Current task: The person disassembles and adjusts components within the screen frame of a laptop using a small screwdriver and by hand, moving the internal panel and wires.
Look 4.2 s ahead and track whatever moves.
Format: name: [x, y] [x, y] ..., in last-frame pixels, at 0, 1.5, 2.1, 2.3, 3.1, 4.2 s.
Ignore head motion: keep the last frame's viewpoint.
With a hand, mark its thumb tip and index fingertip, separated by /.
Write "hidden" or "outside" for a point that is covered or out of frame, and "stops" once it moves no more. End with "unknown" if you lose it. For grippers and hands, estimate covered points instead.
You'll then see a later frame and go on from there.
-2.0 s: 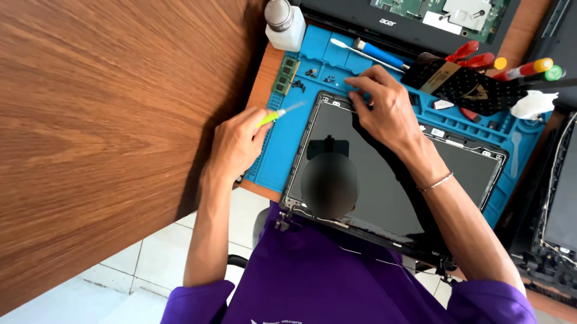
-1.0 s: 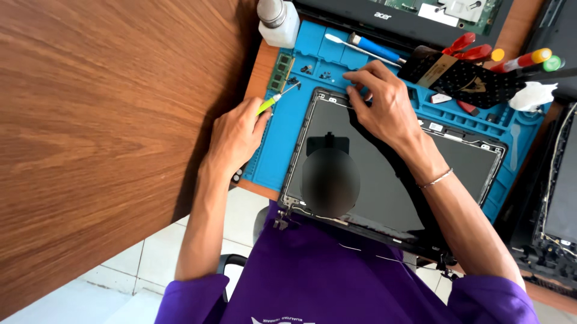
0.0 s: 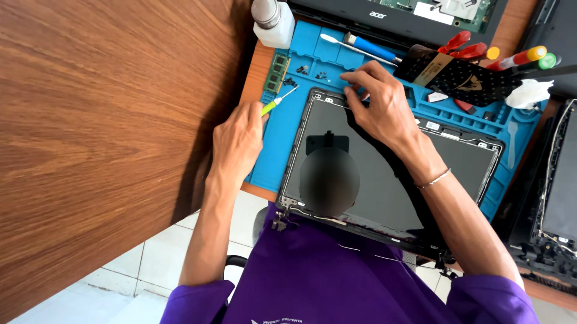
small yellow-green screwdriver: [272, 104] [272, 112] [271, 104] [269, 101] [267, 95] [319, 63]
left hand: [266, 114]/[257, 117] [261, 115]/[259, 113] [264, 115]/[255, 112] [262, 115]/[253, 113] [263, 111]/[253, 112] [324, 74]/[317, 72]
right hand: [347, 90]/[343, 78] [349, 92]/[345, 80] [349, 91]/[344, 79] [349, 91]/[345, 79] [349, 92]/[345, 80] [355, 81]/[360, 58]

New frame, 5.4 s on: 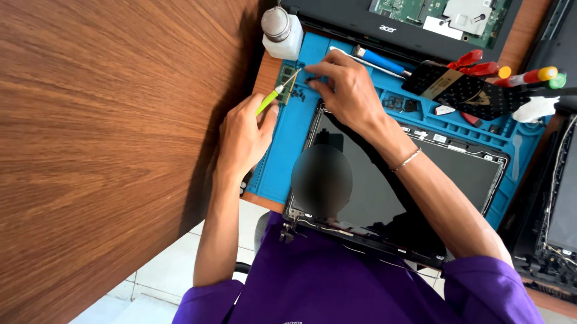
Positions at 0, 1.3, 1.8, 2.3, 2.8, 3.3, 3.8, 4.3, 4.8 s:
small yellow-green screwdriver: [271, 97] [272, 125] [300, 140] [282, 131] [291, 120] [302, 107] [300, 90] [314, 88] [302, 107]
glossy black laptop screen assembly: [393, 184] [393, 184] [393, 184] [394, 189] [388, 192] [390, 193] [393, 180] [401, 169] [399, 165]
left hand: [275, 105]/[268, 108] [281, 126]/[285, 128] [307, 146]/[309, 137] [293, 134]/[302, 134] [289, 123]/[299, 118] [317, 113]/[313, 125] [315, 91]/[315, 99] [327, 86]/[320, 86] [318, 102]/[316, 86]
right hand: [311, 85]/[307, 70] [384, 105]/[375, 92] [481, 201]/[509, 183] [470, 219]/[509, 194] [468, 216]/[507, 192] [477, 218]/[505, 195] [478, 203]/[511, 185] [480, 190]/[512, 170] [482, 187]/[503, 168]

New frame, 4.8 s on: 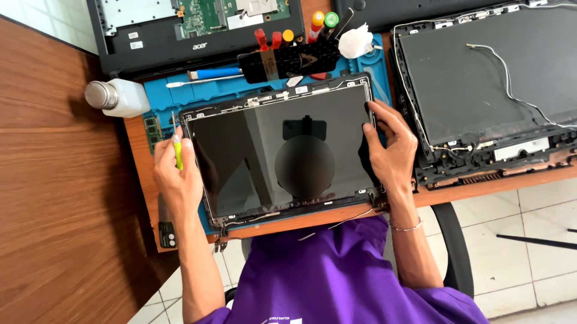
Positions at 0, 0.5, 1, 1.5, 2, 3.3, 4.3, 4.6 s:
small yellow-green screwdriver: [178, 150] [182, 144] [187, 142] [184, 145] [212, 152] [398, 127] [410, 135] [405, 134]
glossy black laptop screen assembly: [283, 150] [287, 147] [287, 145] [284, 144] [280, 140] [237, 140] stops
matte laptop screen assembly with white wires: [493, 79] [493, 79] [493, 79] [493, 79] [493, 79] [445, 87] stops
left hand: [186, 140]/[181, 127] [190, 135]/[185, 121] [194, 133]/[189, 120] [190, 135]/[188, 123] [223, 142]/[233, 141] [426, 121]/[408, 118] [430, 129]/[411, 126] [427, 127]/[408, 126]
right hand: [367, 126]/[371, 102] [364, 126]/[367, 101] [365, 121]/[367, 96] [363, 122]/[367, 95] [386, 145]/[389, 122] outside outside outside

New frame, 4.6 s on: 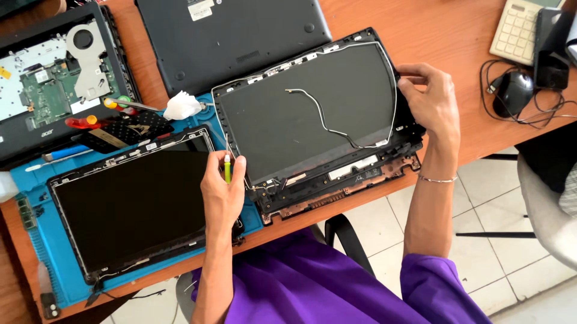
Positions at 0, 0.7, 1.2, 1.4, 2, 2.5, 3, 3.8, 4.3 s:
small yellow-green screwdriver: [227, 167] [233, 166] [232, 163] [227, 162] [231, 166] [235, 169] [234, 170] [237, 179] [243, 182]
matte laptop screen assembly with white wires: [312, 112] [310, 111] [308, 109] [302, 110] [307, 109] [312, 113] [310, 109] [316, 129] [318, 124]
black laptop base chassis with copper lining: [341, 181] [341, 181] [341, 181] [341, 181] [341, 181] [341, 181] [341, 181] [313, 121] [316, 116]
left hand: [241, 157]/[233, 159] [248, 157]/[233, 147] [246, 157]/[237, 148] [241, 156]/[232, 148] [244, 162]/[235, 149] [252, 162]/[237, 150] [250, 161]/[235, 151] [250, 166]/[237, 156] [256, 170]/[240, 159]
right hand: [403, 82]/[400, 69] [396, 89]/[402, 72] [400, 89]/[403, 68] [400, 93]/[406, 76] [402, 101]/[406, 84] [400, 104]/[408, 95] [396, 100]/[399, 83] [394, 108]/[395, 94] [397, 101]/[396, 85]

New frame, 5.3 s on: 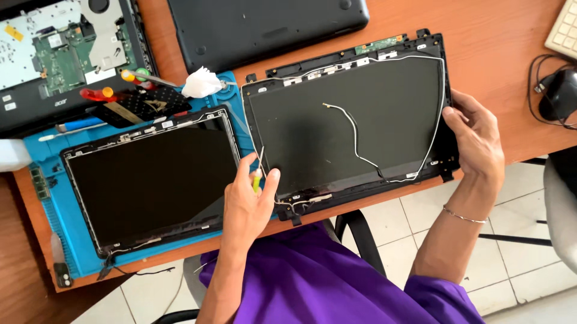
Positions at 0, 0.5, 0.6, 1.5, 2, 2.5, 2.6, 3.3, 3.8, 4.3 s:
small yellow-green screwdriver: [257, 179] [261, 183] [257, 180] [251, 176] [255, 177] [254, 176] [249, 176] [175, 215] [94, 247] [95, 248]
glossy black laptop screen assembly: [153, 180] [153, 180] [153, 180] [153, 180] [153, 180] [153, 180] [153, 180] [153, 180] [153, 180] [161, 198]
matte laptop screen assembly with white wires: [348, 131] [348, 121] [344, 122] [349, 119] [352, 118] [351, 125] [354, 119] stops
black laptop base chassis with copper lining: [347, 121] [345, 115] [342, 115] [347, 113] [351, 111] [352, 118] [264, 146] stops
left hand: [275, 171]/[256, 155] [277, 176]/[259, 158] [275, 174]/[257, 156] [268, 169]/[264, 154] [271, 168]/[265, 153] [271, 170]/[261, 151] [267, 168]/[258, 149] [183, 203]/[183, 186] [98, 238]/[96, 229] [105, 234]/[104, 228]
right hand: [446, 109]/[445, 90] [444, 96]/[443, 75] [441, 95]/[439, 74] [446, 94]/[448, 74] [456, 88]/[457, 69] [460, 96]/[472, 76] [468, 102]/[484, 77] [308, 178]/[304, 158] [257, 200]/[267, 168] [252, 179]/[254, 154]

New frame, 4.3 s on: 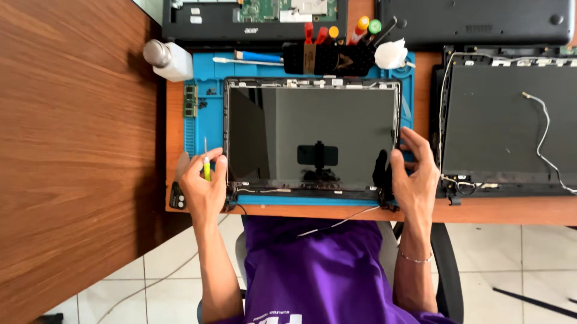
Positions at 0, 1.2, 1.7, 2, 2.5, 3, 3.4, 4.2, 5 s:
small yellow-green screwdriver: [206, 167] [197, 159] [203, 159] [255, 163] [362, 173] [375, 177] hidden hidden hidden
glossy black laptop screen assembly: [312, 139] [300, 122] stops
left hand: [221, 157]/[219, 151] [216, 151]/[209, 139] [213, 150]/[210, 139] [261, 157]/[266, 139] [353, 175]/[355, 170] [361, 178]/[362, 177] [361, 180]/[363, 178] [390, 200]/[382, 190] [383, 191]/[384, 184]
right hand: [396, 151]/[406, 128] [400, 137]/[399, 117] [396, 148]/[396, 121] [382, 177]/[385, 157] [377, 198]/[384, 174] [377, 198]/[382, 185] [379, 197]/[382, 186] [381, 200]/[389, 188] [379, 202]/[390, 189]

